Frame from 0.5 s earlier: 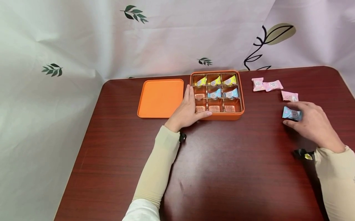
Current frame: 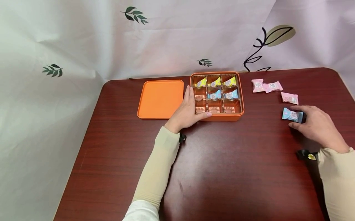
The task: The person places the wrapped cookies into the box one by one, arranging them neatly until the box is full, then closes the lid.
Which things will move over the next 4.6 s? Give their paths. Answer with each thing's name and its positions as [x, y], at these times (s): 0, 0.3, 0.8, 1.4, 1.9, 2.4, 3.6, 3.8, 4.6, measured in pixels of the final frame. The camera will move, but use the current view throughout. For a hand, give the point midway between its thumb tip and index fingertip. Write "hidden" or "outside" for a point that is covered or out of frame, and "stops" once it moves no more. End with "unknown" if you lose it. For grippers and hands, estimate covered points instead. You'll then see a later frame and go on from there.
blue wrapped cookie: [292, 115] [293, 115] [292, 115] [291, 114] [288, 113] [284, 112] [266, 106] [264, 103] [253, 99]
right hand: [292, 116] [294, 117] [295, 118] [294, 116] [291, 115] [285, 115] [268, 106] [265, 105] [254, 100]

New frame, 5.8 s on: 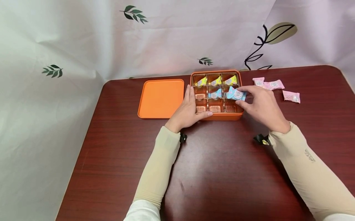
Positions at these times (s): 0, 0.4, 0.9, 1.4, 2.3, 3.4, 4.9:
blue wrapped cookie: [236, 94] [230, 93] [225, 93] [218, 93] [209, 92] [203, 94] [201, 96]
right hand: [237, 95] [231, 93] [225, 93] [218, 92] [208, 91] [200, 92] [196, 93]

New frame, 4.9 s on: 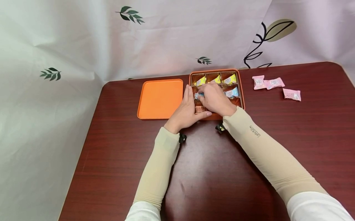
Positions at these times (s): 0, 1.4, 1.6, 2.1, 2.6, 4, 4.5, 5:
right hand: [195, 93] [208, 91] [213, 88] [223, 84] [232, 81] [249, 81] [252, 84] [252, 85]

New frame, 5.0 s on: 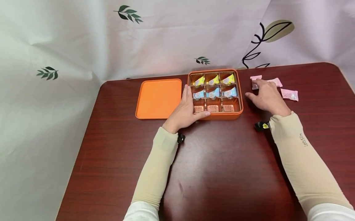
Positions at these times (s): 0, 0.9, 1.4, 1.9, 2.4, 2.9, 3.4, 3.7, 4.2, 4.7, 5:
pink wrapped cookie: [256, 82] [255, 85] [252, 88] [252, 90] [252, 91] [252, 91] [253, 89] [253, 87] [252, 86] [249, 86] [247, 89]
right hand: [250, 85] [254, 88] [252, 90] [254, 90] [254, 91] [256, 91] [255, 88] [255, 87] [254, 85] [249, 86] [247, 88]

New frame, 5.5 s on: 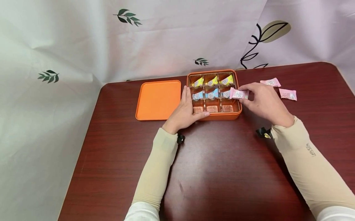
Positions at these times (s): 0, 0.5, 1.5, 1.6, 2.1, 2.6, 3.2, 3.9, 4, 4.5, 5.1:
pink wrapped cookie: [239, 94] [235, 99] [232, 104] [231, 105] [230, 106] stops
right hand: [241, 94] [236, 99] [232, 103] [232, 103] [229, 104] [227, 105] [229, 105] [231, 103] [231, 102] [236, 99] [242, 94]

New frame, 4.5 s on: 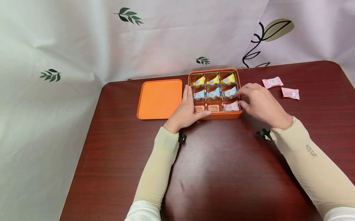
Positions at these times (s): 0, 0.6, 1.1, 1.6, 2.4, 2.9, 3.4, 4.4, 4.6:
right hand: [238, 98] [244, 93] [252, 92] [263, 86] [273, 80] stops

